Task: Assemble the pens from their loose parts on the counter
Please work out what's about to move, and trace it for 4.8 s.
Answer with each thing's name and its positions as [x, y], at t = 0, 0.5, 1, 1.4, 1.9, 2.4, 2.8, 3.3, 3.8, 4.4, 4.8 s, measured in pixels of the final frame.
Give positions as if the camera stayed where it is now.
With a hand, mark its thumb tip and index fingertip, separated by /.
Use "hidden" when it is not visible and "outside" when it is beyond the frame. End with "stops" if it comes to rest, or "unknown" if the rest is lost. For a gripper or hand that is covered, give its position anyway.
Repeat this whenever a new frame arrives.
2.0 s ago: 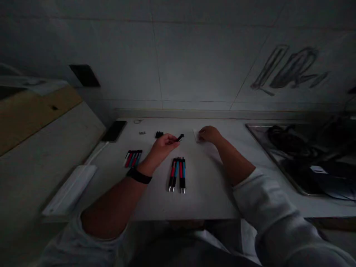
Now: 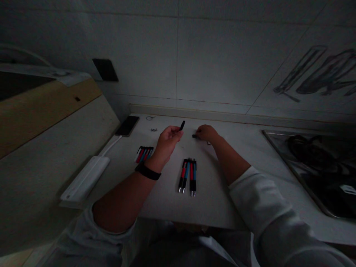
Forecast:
black pen grip section: [182, 126] [181, 125] [182, 127] [183, 127] [184, 128] [186, 129] [186, 130] [194, 143] stops
left hand: [183, 132]/[180, 131] [183, 132]/[179, 130] [184, 133]/[180, 132] [184, 134]/[181, 133] [185, 135]/[182, 133] [186, 135]/[182, 134] [186, 136]/[184, 135] [188, 145]/[190, 143] stops
right hand: [197, 135]/[197, 135] [188, 148]/[184, 145] [216, 124]/[216, 125] [231, 139]/[229, 137] [231, 140]/[227, 138] [230, 141]/[227, 138] [233, 140]/[231, 137] [199, 140]/[199, 143] [197, 145]/[198, 151] [196, 147]/[196, 148] [197, 146]/[197, 145]

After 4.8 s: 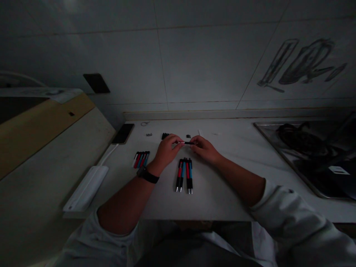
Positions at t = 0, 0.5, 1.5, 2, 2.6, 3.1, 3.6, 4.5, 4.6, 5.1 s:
black pen grip section: [189, 143] [189, 144] [188, 145] [186, 146] [187, 147] [187, 147] [187, 147] [172, 135] [169, 134] [169, 136]
silver pen tip: [182, 143] [182, 143] hidden hidden [151, 134] stops
left hand: [183, 144]/[183, 145] [184, 144]/[183, 145] [153, 134]/[155, 134] [151, 135]/[154, 134] [149, 135]/[151, 135] [149, 136]/[151, 135] [151, 134]/[153, 130] [171, 141]/[175, 133] [167, 140]/[170, 132] [168, 141]/[170, 134]

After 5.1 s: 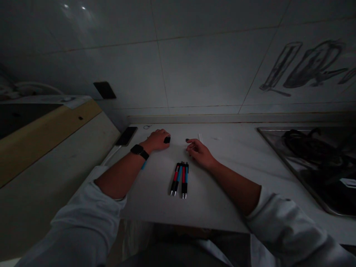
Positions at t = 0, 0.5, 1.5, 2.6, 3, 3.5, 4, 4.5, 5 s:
light blue pen barrel: [187, 175] [187, 175] [187, 175] [184, 157] [179, 145] [181, 145] [180, 144] [180, 146] [181, 147]
black pen grip section: [186, 188] [186, 188] [186, 187] [189, 160] [191, 148] [192, 146] [192, 146] [191, 147] [191, 149]
left hand: [167, 144]/[170, 138] [169, 144]/[172, 138] [180, 153]/[183, 152] [186, 161]/[188, 157] [175, 146]/[175, 144] stops
right hand: [188, 151]/[187, 144] [188, 150]/[187, 144] [190, 167]/[186, 164] [191, 161]/[192, 161] [196, 147]/[196, 153] [196, 146]/[198, 149] [195, 149]/[197, 143] [194, 149]/[196, 149] [194, 149]/[195, 151]

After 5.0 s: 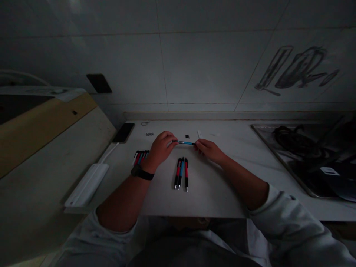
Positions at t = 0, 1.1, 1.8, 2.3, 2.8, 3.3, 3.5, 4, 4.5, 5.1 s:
light blue pen barrel: [183, 143] [174, 136] [171, 141] [153, 155] [147, 159] [146, 160] [146, 159] [146, 160] [149, 158] [149, 158]
black pen grip section: [194, 145] [207, 142] [206, 142] [205, 143] [204, 144] [204, 145] [203, 145] [202, 145] [191, 148] [187, 147]
white ink refill: hidden [194, 138] [193, 139] [193, 140] [192, 141] [191, 142] [191, 141] [193, 139] [199, 136] [201, 137]
left hand: [177, 143]/[177, 142] [170, 137]/[169, 136] [170, 141]/[170, 138] [155, 149]/[155, 148] [151, 153]/[152, 152] [150, 153]/[152, 152] [149, 154]/[151, 153] [149, 153]/[149, 153] [184, 149]/[183, 145] [185, 151]/[184, 149]
right hand: [195, 145]/[195, 147] [200, 141]/[200, 142] [200, 142]/[199, 143] [199, 143]/[199, 145] [198, 144]/[198, 145] [197, 145]/[197, 145] [197, 145]/[196, 146] [195, 144]/[196, 145] [194, 142]/[195, 144] [200, 137]/[201, 139]

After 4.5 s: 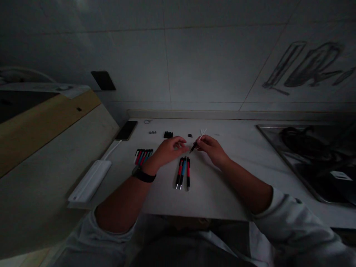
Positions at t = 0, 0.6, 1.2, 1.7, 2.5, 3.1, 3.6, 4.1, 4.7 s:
black pen grip section: [194, 147] [189, 146] [189, 143] [185, 139] [185, 138] [184, 135] [180, 132] stops
white ink refill: [202, 135] [204, 136] [204, 134] [208, 131] [205, 136] hidden hidden hidden hidden
left hand: [187, 148]/[186, 144] [187, 151]/[187, 148] [188, 147]/[185, 144] [186, 144]/[182, 141] [186, 143]/[182, 140] [186, 141]/[181, 138] [181, 137]/[177, 135] stops
right hand: [197, 141]/[198, 143] [203, 136]/[204, 138] [201, 137]/[201, 139] [209, 132]/[209, 129] [206, 135]/[205, 133] [186, 139]/[186, 139] [196, 132]/[196, 132] [196, 135]/[195, 135] [195, 135]/[194, 135]

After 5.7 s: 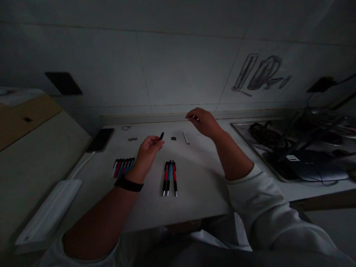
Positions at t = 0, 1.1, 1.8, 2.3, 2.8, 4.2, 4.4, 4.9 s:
black pen grip section: [161, 136] [164, 138] [165, 139] [166, 140] [172, 148] [174, 147] [170, 158] [170, 158]
silver pen tip: hidden hidden hidden hidden hidden [168, 147] [168, 147] [149, 133]
left hand: [163, 142]/[159, 140] [165, 143]/[162, 142] [166, 144]/[163, 143] [167, 145]/[164, 143] [172, 152]/[171, 147] [168, 148]/[169, 148] [169, 148]/[169, 148] [148, 135]/[148, 134]
right hand: [189, 119]/[186, 119] [206, 135]/[205, 134] [207, 135]/[205, 134] [210, 132]/[208, 131] [175, 150]/[176, 153] [174, 151]/[176, 150] [175, 149]/[177, 151] [174, 158]/[169, 156]

